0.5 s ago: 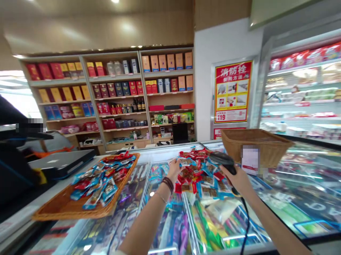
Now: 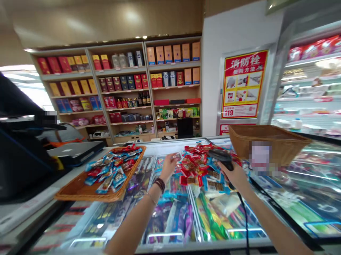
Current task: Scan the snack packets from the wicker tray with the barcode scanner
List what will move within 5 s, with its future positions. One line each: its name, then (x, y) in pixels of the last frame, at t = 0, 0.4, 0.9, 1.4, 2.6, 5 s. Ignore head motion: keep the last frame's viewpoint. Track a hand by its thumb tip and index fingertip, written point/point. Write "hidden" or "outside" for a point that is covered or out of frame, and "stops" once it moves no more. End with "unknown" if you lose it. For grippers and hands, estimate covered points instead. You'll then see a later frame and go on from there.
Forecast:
black handheld barcode scanner: (220, 157) (169, 157) (154, 168) (158, 167) (169, 168) (236, 159)
blue snack packet: hidden hidden (116, 175) (112, 170) (159, 162) (204, 158)
left hand: (177, 160)/(177, 154) (122, 170)/(121, 164) (120, 178)/(123, 175) (118, 165)/(122, 167) (159, 175)/(156, 165) (196, 158)/(196, 148)
right hand: (218, 162)/(224, 171) (166, 163)/(172, 169) (152, 175)/(157, 179) (155, 173)/(161, 180) (168, 176)/(173, 177) (233, 163)/(236, 171)

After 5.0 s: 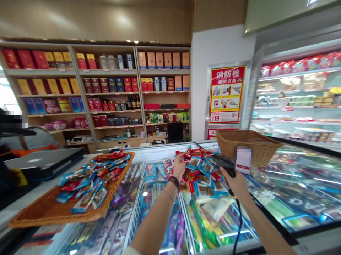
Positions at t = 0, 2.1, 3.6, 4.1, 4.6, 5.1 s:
black handheld barcode scanner: (224, 163) (155, 178) (231, 165) (183, 157) (146, 171) (139, 178)
blue snack packet: hidden hidden (198, 162) (194, 164) (190, 166) (190, 166)
right hand: (221, 167)/(224, 175) (156, 186)/(159, 184) (229, 171)/(233, 176) (182, 164)/(186, 168) (143, 177)/(148, 179) (139, 187)/(143, 183)

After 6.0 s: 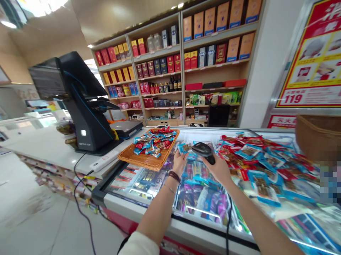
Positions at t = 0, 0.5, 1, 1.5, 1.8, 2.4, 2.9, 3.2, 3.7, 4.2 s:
black handheld barcode scanner: (204, 151) (202, 152) (262, 141) (326, 156) (297, 147) (189, 144) (181, 149) (189, 146) (202, 144) (204, 145)
blue snack packet: (184, 147) (184, 147) (209, 141) (248, 152) stops
blue snack packet: hidden hidden hidden hidden hidden hidden hidden (163, 141) (182, 142) (182, 145)
left hand: (186, 150)/(184, 147) (183, 150)/(183, 148) (205, 142)/(203, 140) (245, 145)/(240, 139) (216, 142)/(213, 137) (152, 150)/(146, 145) unknown
right hand: (202, 156)/(206, 159) (202, 157)/(206, 161) (255, 147)/(262, 157) (315, 161)/(323, 175) (291, 152)/(297, 165) (187, 149)/(189, 153) (180, 156)/(183, 156) (186, 151)/(189, 154) (197, 149)/(201, 155) (200, 149)/(203, 156)

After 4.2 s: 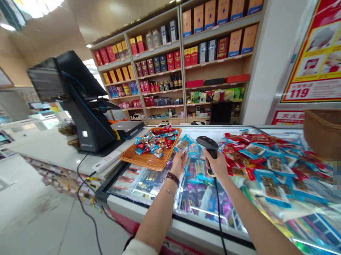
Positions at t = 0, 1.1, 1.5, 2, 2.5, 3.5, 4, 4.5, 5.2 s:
black handheld barcode scanner: (208, 145) (197, 154) (197, 154) (198, 154) (198, 154) (228, 148) (327, 149) (215, 139) (197, 148)
blue snack packet: (184, 145) (181, 146) (182, 146) (183, 147) (183, 147) (196, 144) (253, 150) stops
left hand: (180, 148)/(183, 148) (181, 149)/(181, 146) (181, 149)/(179, 146) (182, 151)/(180, 147) (182, 151)/(181, 148) (195, 146)/(195, 143) (238, 138)/(232, 131) (163, 140)/(163, 135) (158, 148)/(153, 146)
right hand: (203, 149)/(207, 156) (197, 161)/(201, 162) (197, 161)/(201, 162) (198, 161)/(201, 161) (198, 161)/(202, 161) (229, 154)/(233, 159) (318, 154)/(325, 165) (213, 144)/(218, 152) (195, 154)/(198, 157)

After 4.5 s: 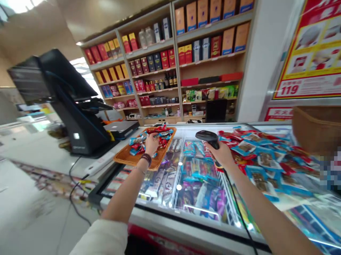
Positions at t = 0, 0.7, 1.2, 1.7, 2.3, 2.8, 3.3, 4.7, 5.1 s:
black handheld barcode scanner: (208, 137) (191, 147) (191, 147) (208, 146) (205, 148) (283, 141) (303, 151) (187, 149) (207, 144)
blue snack packet: hidden (147, 145) (150, 141) (186, 141) (185, 145) (214, 134) (244, 148) stops
blue snack packet: hidden hidden hidden hidden hidden hidden hidden (155, 144) (182, 137)
left hand: (158, 140)/(157, 135) (153, 148)/(148, 147) (151, 142)/(152, 144) (182, 141)/(184, 143) (183, 146)/(183, 147) (211, 137)/(208, 137) (223, 139)/(218, 131) (157, 145)/(159, 144) (174, 135)/(180, 135)
right hand: (206, 143)/(211, 150) (189, 153)/(193, 156) (189, 153)/(192, 157) (205, 152)/(211, 160) (204, 154)/(209, 159) (278, 148)/(284, 159) (298, 157)/(305, 169) (186, 156)/(189, 159) (203, 150)/(208, 158)

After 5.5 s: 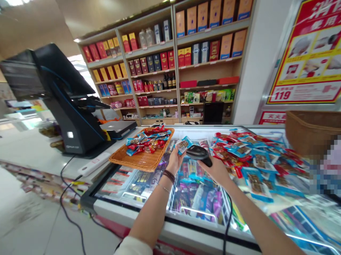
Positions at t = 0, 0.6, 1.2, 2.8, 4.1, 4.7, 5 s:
black handheld barcode scanner: (199, 154) (225, 146) (304, 153) (186, 153) (191, 154) (287, 146) (306, 158)
blue snack packet: (183, 146) (187, 144) (239, 149) hidden hidden hidden hidden
red snack packet: hidden hidden hidden (158, 135) (174, 147) (213, 135) (229, 138)
left hand: (177, 145)/(181, 144) (180, 140)/(184, 141) (230, 141)/(224, 132) (160, 145)/(160, 141) (177, 153)/(172, 141) (217, 142)/(216, 135) (227, 140)/(222, 129)
right hand: (199, 160)/(204, 166) (223, 152)/(228, 159) (299, 159)/(308, 171) (185, 159)/(189, 162) (191, 160)/(195, 165) (280, 152)/(287, 163) (300, 163)/(307, 176)

